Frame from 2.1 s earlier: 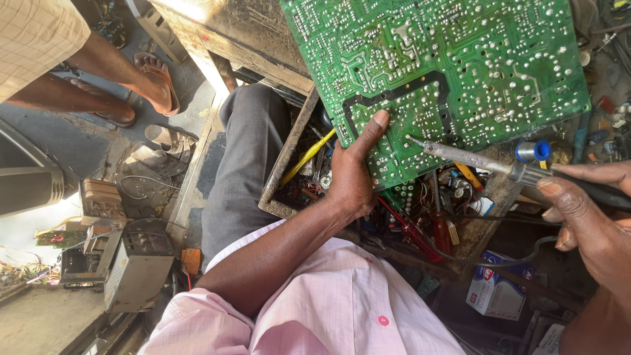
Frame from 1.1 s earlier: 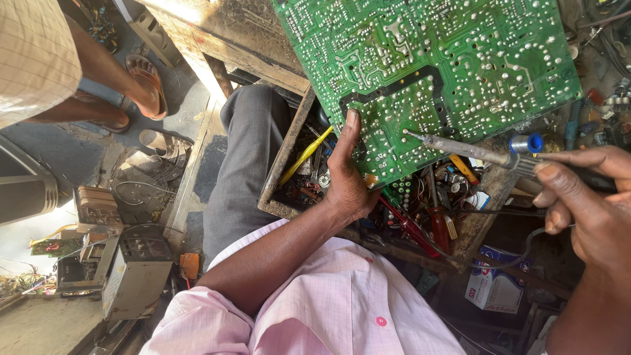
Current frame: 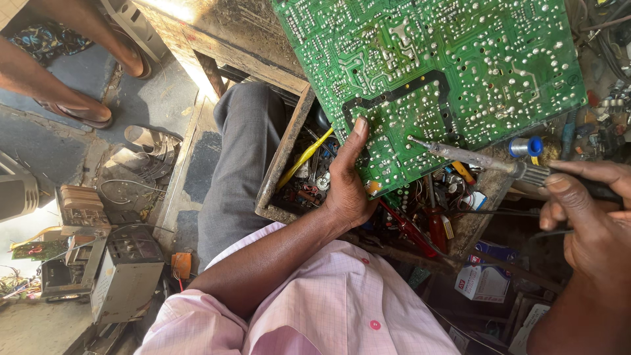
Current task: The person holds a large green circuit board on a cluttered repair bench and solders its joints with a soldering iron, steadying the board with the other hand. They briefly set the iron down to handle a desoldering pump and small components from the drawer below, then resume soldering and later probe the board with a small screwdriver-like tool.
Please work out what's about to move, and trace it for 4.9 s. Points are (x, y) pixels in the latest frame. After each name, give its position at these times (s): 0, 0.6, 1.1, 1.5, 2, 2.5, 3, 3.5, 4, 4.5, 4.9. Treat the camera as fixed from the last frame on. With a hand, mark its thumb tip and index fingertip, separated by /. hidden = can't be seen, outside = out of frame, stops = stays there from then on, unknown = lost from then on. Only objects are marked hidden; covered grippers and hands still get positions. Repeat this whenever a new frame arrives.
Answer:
soldering iron: (525, 172) (524, 162) (520, 180) (523, 177) (523, 183) (521, 182) (523, 176) (521, 182) (508, 185) (504, 187) (495, 197)
left hand: (357, 124)/(387, 115) (354, 121)/(386, 113) (359, 126)/(389, 119) (359, 125)/(391, 119) (359, 125)/(389, 120) (360, 128)/(385, 119) (360, 128)/(387, 123) (359, 129)/(386, 124) (340, 125)/(375, 110) (338, 129)/(368, 112) (338, 128)/(369, 114)
right hand: (554, 176)/(557, 175) (564, 170)/(544, 167) (559, 201)/(553, 173) (570, 201)/(563, 175) (570, 222)/(562, 209) (568, 219)/(560, 205) (568, 200)/(562, 186) (572, 221)/(564, 201) (539, 222)/(542, 203) (535, 219)/(539, 196) (519, 240)/(513, 214)

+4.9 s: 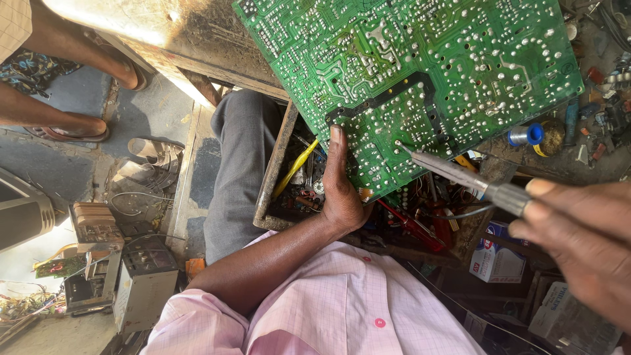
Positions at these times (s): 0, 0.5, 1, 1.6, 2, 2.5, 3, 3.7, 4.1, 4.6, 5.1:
soldering iron: (499, 193) (487, 197) (489, 185) (496, 182) (494, 182) (495, 184) (491, 185) (484, 190) stops
left hand: (330, 132)/(363, 113) (330, 133)/(362, 113) (332, 133)/(365, 114) (330, 133)/(361, 113) (329, 134)/(361, 114) (339, 134)/(370, 121) (359, 144)/(375, 136) (359, 145)/(371, 138) (364, 140)/(373, 128) stops
right hand: (527, 236)/(519, 211) (503, 250)/(502, 223) (501, 228)/(508, 203) (530, 225)/(530, 200) (515, 223)/(524, 206) (515, 224)/(523, 209) (507, 226)/(521, 210) (496, 236)/(511, 215) (504, 232)/(508, 216) (510, 239)/(513, 223) (498, 238)/(512, 216)

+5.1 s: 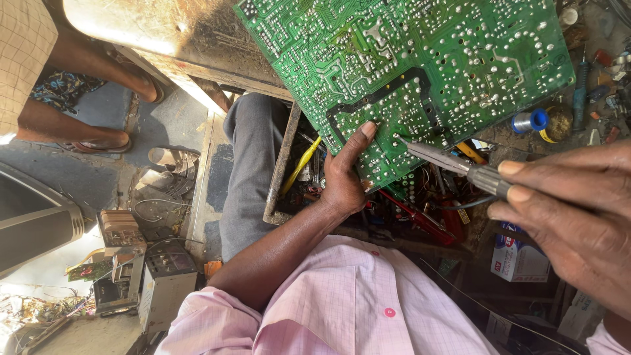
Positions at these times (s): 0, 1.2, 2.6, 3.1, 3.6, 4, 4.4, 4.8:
large green circuit board: (406, 63) (405, 62) (384, 65) (388, 107) (396, 143) (438, 113) stops
soldering iron: (482, 177) (595, 186) outside outside outside outside outside outside
small electronic component with wire leads: hidden hidden hidden hidden hidden (363, 214) (334, 208) (364, 214)
left hand: (365, 129)/(376, 118) (358, 132)/(380, 122) (317, 140)/(350, 129) (321, 144)/(350, 124) (323, 151)/(346, 131) (306, 177)/(320, 185) (330, 203)/(329, 194) (330, 194)/(330, 182)
right hand: (500, 220)/(509, 195) outside/(615, 221) outside outside unknown

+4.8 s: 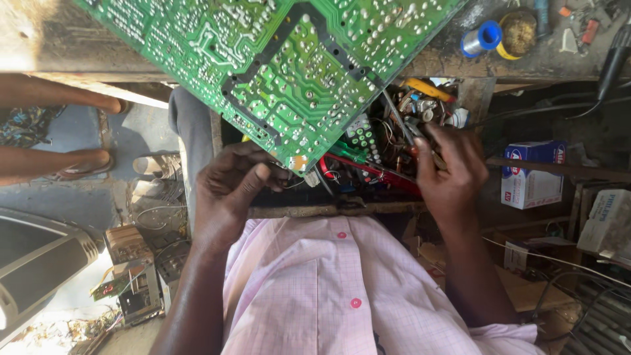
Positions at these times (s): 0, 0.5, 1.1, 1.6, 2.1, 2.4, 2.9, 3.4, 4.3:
wire cutter with blue and orange handles: hidden hidden hidden hidden hidden (244, 154) (244, 154) (244, 154) (339, 169)
yellow-handled brush: (236, 152) (236, 152) (236, 152) (236, 152) (236, 133) (230, 173) hidden hidden hidden
small electronic component with wire leads: (311, 178) (311, 180) (308, 147) (282, 149) (255, 151) (239, 153) (230, 178) (234, 194) hidden
left hand: (266, 166)/(266, 153) (283, 157)/(282, 154) (297, 119)/(303, 118) (261, 138)/(242, 97) (248, 133)/(227, 103) (255, 154)/(223, 121) (242, 156)/(178, 134) (253, 163)/(191, 140) (333, 191)/(323, 149)
right hand: (419, 138)/(427, 125) (424, 139)/(434, 127) (374, 154)/(377, 146) (296, 130)/(282, 112) (307, 137)/(294, 128) (307, 159)/(300, 144) (306, 169)/(291, 151) (306, 164)/(295, 155) (384, 164)/(381, 144)

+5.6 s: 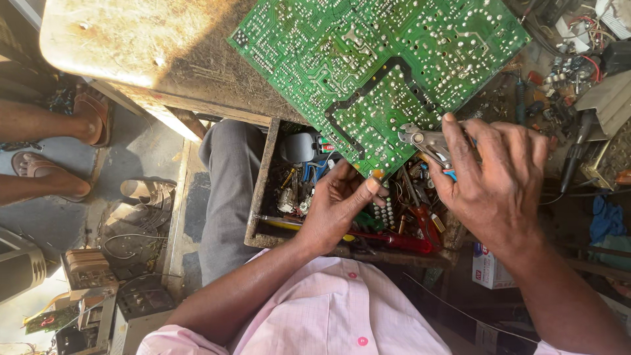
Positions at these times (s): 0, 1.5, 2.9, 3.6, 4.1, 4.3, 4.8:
large green circuit board: (377, 59) (377, 51) (394, 88) (388, 71) (392, 57) (385, 56) (389, 46)
wire cutter with blue and orange handles: (434, 150) (430, 145) (365, 231) stops
small teal screwdriver: (521, 99) (521, 99) (521, 99) (521, 99) (591, 92) (593, 130) (578, 148)
left hand: (373, 182)/(376, 165) (368, 171)/(380, 167) (323, 154)/(368, 154) (347, 157)/(361, 137) (347, 148)/(357, 136) (344, 154)/(357, 148) (334, 160)/(337, 187)
right hand: (435, 158)/(446, 118) (450, 140)/(455, 127) (377, 183)/(377, 181) (521, 125)/(531, 128) (588, 118)/(585, 126) (619, 131)/(612, 132) (552, 144)/(569, 138)

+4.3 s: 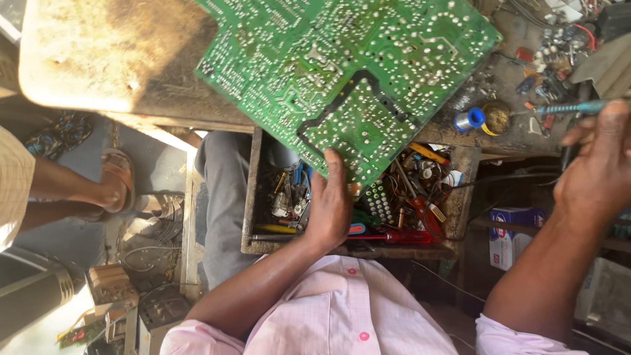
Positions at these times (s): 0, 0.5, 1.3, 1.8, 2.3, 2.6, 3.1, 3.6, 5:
large green circuit board: (340, 67) (310, 63) (354, 68) (356, 70) (356, 71) (356, 72) (330, 81) (323, 75) (354, 71)
soldering iron: (578, 118) (578, 118) (578, 118) (578, 118) (578, 118) (578, 118) (578, 118) (578, 118) (535, 128)
small teal screwdriver: (577, 107) (566, 127) (452, 167) (436, 174) (436, 168) (440, 167) (564, 121) (515, 94) (515, 94)
left hand: (328, 157)/(343, 148) (318, 164)/(326, 189) (346, 158)/(357, 154) (348, 160)/(358, 156) (346, 161)/(357, 158) (345, 160)/(355, 157) (338, 165)/(345, 163) (338, 166)/(344, 173) (353, 163)/(360, 158)
right hand: (602, 107)/(596, 108) (537, 126)/(553, 118) (446, 172)/(471, 162) (427, 178)/(441, 169) (429, 172)/(442, 160) (438, 169)/(450, 158) (557, 121)/(584, 121) (574, 154)/(596, 149) (582, 128)/(582, 129)

